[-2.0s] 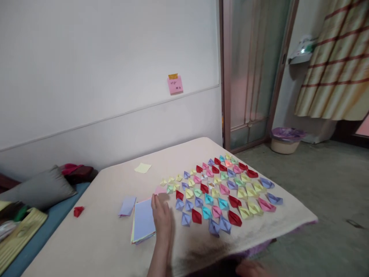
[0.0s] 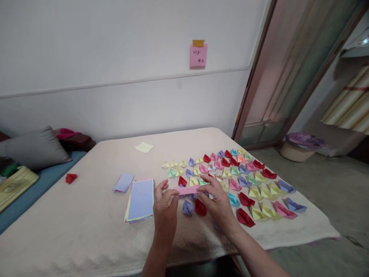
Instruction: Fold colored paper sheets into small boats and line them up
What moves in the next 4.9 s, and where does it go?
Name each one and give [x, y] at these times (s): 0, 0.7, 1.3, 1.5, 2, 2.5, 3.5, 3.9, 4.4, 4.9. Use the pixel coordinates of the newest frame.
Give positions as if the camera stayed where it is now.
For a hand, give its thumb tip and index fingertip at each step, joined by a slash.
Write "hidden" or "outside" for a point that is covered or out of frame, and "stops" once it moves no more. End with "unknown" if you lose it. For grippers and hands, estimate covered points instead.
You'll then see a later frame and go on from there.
left hand: [176, 194]/[180, 193] [179, 193]/[182, 200] [181, 195]/[180, 204] [182, 197]/[182, 205] [180, 197]/[178, 206] [180, 197]/[176, 205] [179, 196]/[178, 202] [179, 196]/[177, 203] [183, 197]/[179, 204] [187, 199]/[188, 194]
right hand: [201, 191]/[197, 191] [199, 202]/[190, 197] [196, 194]/[200, 175] [198, 190]/[201, 176] [199, 199]/[197, 189] [204, 201]/[199, 199] [197, 202]/[192, 202] [194, 199]/[195, 202] [197, 194]/[201, 201] [196, 196]/[198, 186]

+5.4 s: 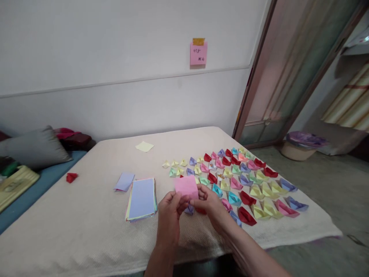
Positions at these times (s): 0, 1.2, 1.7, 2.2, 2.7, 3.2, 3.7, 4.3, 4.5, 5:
pink paper sheet: [186, 188] [194, 197] [189, 192] [189, 188] [192, 190] [190, 191] [188, 193] [189, 196] stops
left hand: [182, 192]/[184, 194] [183, 193]/[186, 196] [182, 194]/[178, 186] [182, 195]/[174, 182] [186, 196]/[170, 181] [192, 201]/[178, 182] [192, 199]/[192, 193] [188, 197]/[188, 190] [183, 196]/[182, 189] [181, 196]/[180, 189]
right hand: [191, 201]/[190, 188] [194, 200]/[190, 187] [192, 200]/[193, 201] [192, 197]/[197, 201] [195, 195]/[201, 187] [198, 192]/[202, 182] [198, 195]/[199, 188] [196, 196]/[197, 194] [196, 198]/[197, 195] [199, 200]/[196, 197]

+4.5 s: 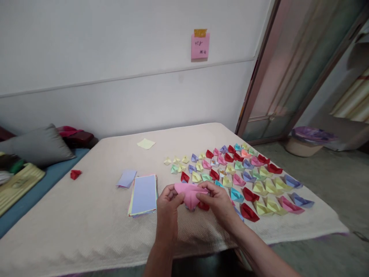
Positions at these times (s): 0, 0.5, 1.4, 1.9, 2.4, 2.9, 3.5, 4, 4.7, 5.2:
pink paper sheet: [190, 194] [191, 195] [190, 194] [191, 195] [189, 194] [191, 199] [183, 196] [192, 199] [190, 205] [189, 203]
left hand: [184, 192]/[183, 185] [183, 193]/[181, 185] [181, 194]/[181, 194] [184, 197]/[184, 190] [184, 195]/[185, 191] [181, 190]/[179, 195] [183, 192]/[172, 179] [191, 196]/[180, 179] [187, 194]/[187, 191] [185, 198]/[188, 189]
right hand: [197, 194]/[198, 192] [201, 196]/[197, 193] [200, 194]/[198, 195] [200, 193]/[198, 189] [201, 190]/[198, 193] [200, 192]/[204, 190] [199, 195]/[200, 189] [197, 199]/[195, 199] [190, 198]/[191, 208] [187, 200]/[188, 208]

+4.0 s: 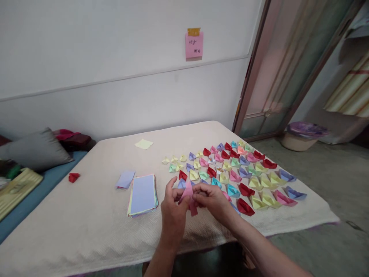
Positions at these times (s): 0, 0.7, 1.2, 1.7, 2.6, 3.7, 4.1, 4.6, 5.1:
pink paper sheet: [189, 196] [186, 203] [185, 201] [185, 199] [183, 201] [189, 207] [187, 209] [182, 206] [189, 193]
left hand: [188, 194]/[176, 177] [183, 192]/[183, 189] [182, 196]/[184, 187] [182, 194]/[184, 186] [181, 192]/[182, 191] [180, 196]/[180, 189] [180, 193]/[182, 194] [176, 192]/[174, 201] [174, 188]/[175, 193]
right hand: [193, 196]/[191, 196] [186, 196]/[187, 205] [184, 198]/[185, 205] [184, 196]/[183, 204] [185, 195]/[183, 202] [187, 198]/[188, 203] [186, 199]/[188, 204] [188, 200]/[185, 201] [190, 192]/[190, 192]

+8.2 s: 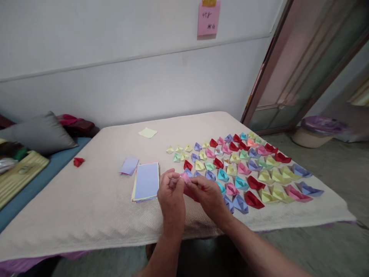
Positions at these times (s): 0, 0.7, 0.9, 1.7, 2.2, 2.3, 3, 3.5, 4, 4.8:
pink paper sheet: [187, 185] [188, 186] [189, 188] [190, 193] [193, 194] [193, 194] [193, 201] [194, 201] [191, 197] [185, 185]
left hand: [182, 176]/[180, 176] [184, 178]/[187, 177] [185, 178]/[188, 180] [184, 178]/[184, 175] [184, 181]/[186, 179] [184, 181]/[187, 180] [184, 181]/[188, 184] [188, 187]/[189, 189] [185, 183]/[185, 189] [177, 179]/[174, 181]
right hand: [188, 182]/[184, 185] [188, 182]/[184, 185] [188, 182]/[184, 187] [190, 187]/[187, 184] [192, 188]/[188, 184] [192, 188]/[189, 185] [191, 196]/[189, 193] [191, 195]/[190, 191] [189, 190]/[192, 187] [194, 187]/[190, 184]

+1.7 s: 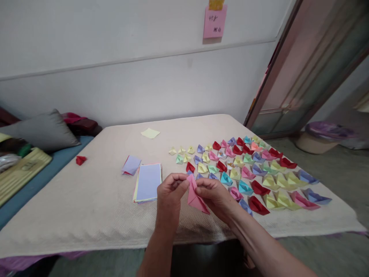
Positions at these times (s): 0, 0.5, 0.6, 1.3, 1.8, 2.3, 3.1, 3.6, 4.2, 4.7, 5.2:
pink paper sheet: [195, 196] [198, 198] [198, 197] [198, 204] [199, 204] [196, 200] [190, 188] [186, 184] [187, 185] [193, 193] [194, 190]
left hand: [189, 180]/[189, 177] [189, 183]/[192, 181] [189, 183]/[192, 182] [189, 183]/[193, 186] [192, 189]/[194, 192] [190, 185]/[190, 192] [182, 181]/[178, 183] [178, 179]/[178, 180] [182, 179]/[183, 174] [194, 184]/[197, 180] [193, 188]/[190, 173]
right hand: [195, 190]/[192, 186] [197, 191]/[193, 187] [197, 191]/[194, 188] [196, 199]/[193, 196] [196, 198]/[194, 194] [193, 192]/[196, 189] [199, 189]/[194, 186] [202, 191]/[193, 188] [199, 195]/[191, 197] [196, 190]/[191, 192] [198, 188]/[203, 189]

